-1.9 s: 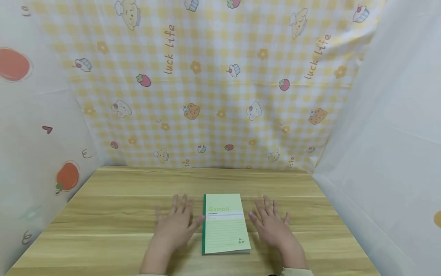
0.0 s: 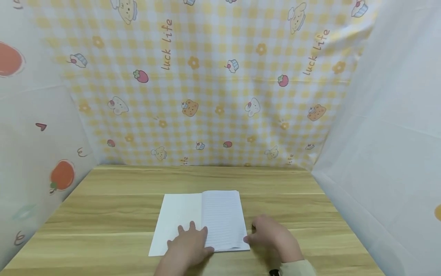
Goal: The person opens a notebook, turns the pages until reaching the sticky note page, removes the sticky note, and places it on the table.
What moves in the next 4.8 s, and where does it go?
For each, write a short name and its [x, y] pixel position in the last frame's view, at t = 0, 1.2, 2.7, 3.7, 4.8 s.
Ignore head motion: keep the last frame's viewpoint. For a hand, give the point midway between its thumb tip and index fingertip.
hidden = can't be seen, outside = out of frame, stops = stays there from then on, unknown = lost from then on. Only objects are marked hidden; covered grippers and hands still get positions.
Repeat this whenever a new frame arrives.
left hand: [207, 244] [198, 237] [207, 216] [201, 239] [205, 237]
right hand: [247, 242] [249, 240] [246, 246] [244, 243] [248, 232]

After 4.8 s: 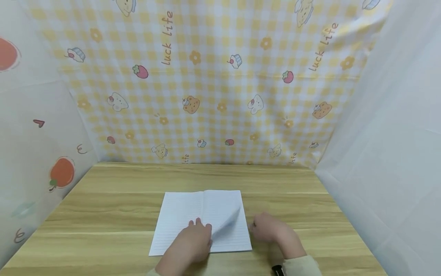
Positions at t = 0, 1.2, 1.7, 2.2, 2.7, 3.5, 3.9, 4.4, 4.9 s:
left hand: [206, 237] [201, 246] [204, 246] [209, 244] [209, 246] [209, 238] [208, 235] [208, 236] [210, 241]
right hand: [250, 234] [246, 239] [246, 239] [246, 239] [245, 237] [241, 234] [247, 228] [247, 233] [241, 216]

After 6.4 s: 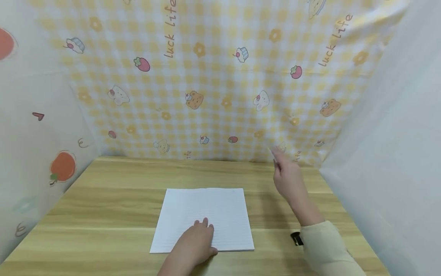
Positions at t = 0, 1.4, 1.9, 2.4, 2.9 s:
light blue sticky note: [273, 154] [276, 213] stops
left hand: [212, 241] [210, 241] [148, 227] [159, 226] [161, 215]
right hand: [272, 159] [276, 220] [239, 245] stops

